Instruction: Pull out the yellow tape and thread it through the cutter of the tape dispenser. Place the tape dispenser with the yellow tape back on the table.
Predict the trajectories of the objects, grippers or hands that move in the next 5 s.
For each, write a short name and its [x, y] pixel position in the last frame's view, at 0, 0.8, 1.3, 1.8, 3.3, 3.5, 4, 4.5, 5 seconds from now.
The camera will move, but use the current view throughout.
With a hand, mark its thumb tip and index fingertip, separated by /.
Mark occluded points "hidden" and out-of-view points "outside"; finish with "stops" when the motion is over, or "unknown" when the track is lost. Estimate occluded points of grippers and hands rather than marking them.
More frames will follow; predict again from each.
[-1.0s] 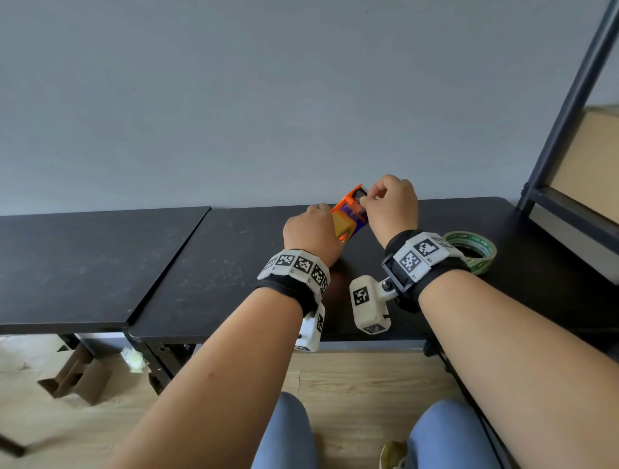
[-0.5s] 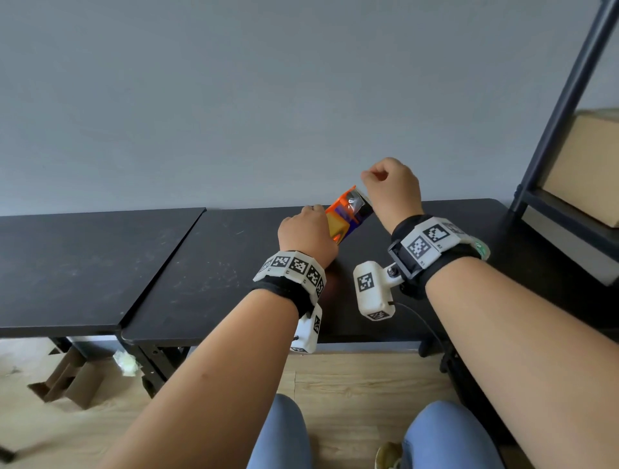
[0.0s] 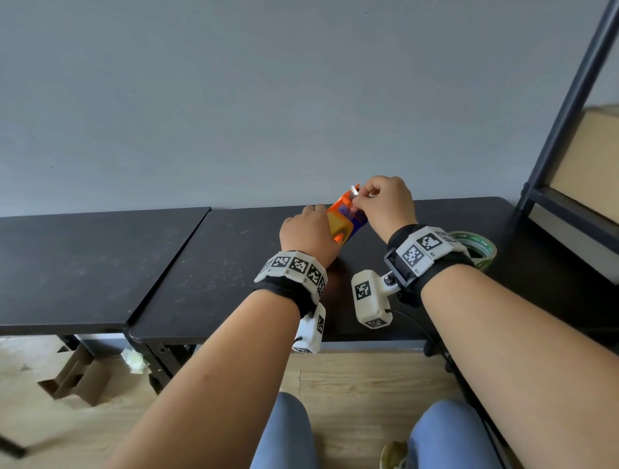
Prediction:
orange and blue tape dispenser with yellow tape: [343, 219] [340, 221] [336, 226] [330, 229] [351, 233] [350, 224] [345, 227] [333, 230] [331, 240]
left hand: [337, 234]/[320, 215] [324, 236]/[315, 213] [340, 230]/[315, 215] [334, 235]/[313, 219] [332, 229]/[320, 196] [322, 208]/[315, 177] [305, 197]/[310, 192] [297, 210]/[303, 216] [297, 239]/[306, 244]
right hand: [358, 198]/[359, 200] [377, 191]/[371, 192] [369, 193]/[370, 196] [361, 204]/[358, 202] [364, 247]/[358, 234] [361, 237]/[357, 227] [347, 227]/[349, 222] [335, 226]/[335, 223] [331, 243]/[335, 238]

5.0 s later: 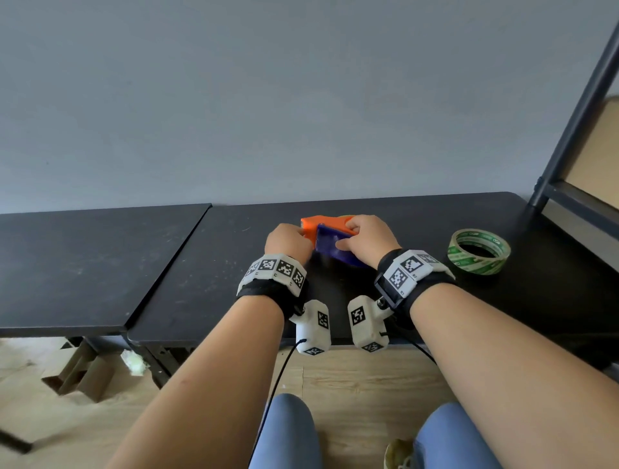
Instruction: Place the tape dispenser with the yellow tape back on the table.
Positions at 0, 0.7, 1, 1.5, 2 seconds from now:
orange and blue tape dispenser with yellow tape: [336, 239] [337, 235] [342, 239] [351, 237] [349, 237]
green and white tape roll: [479, 251] [479, 251] [479, 251] [502, 247] [429, 230]
left hand: [301, 238]/[310, 243] [294, 260]/[300, 262] [299, 247]/[304, 237] [351, 250]/[358, 225] [350, 246]/[356, 226]
right hand: [336, 242]/[340, 237] [338, 251]/[344, 228] [371, 234]/[362, 215] [459, 256]/[455, 257] [417, 251]/[410, 240]

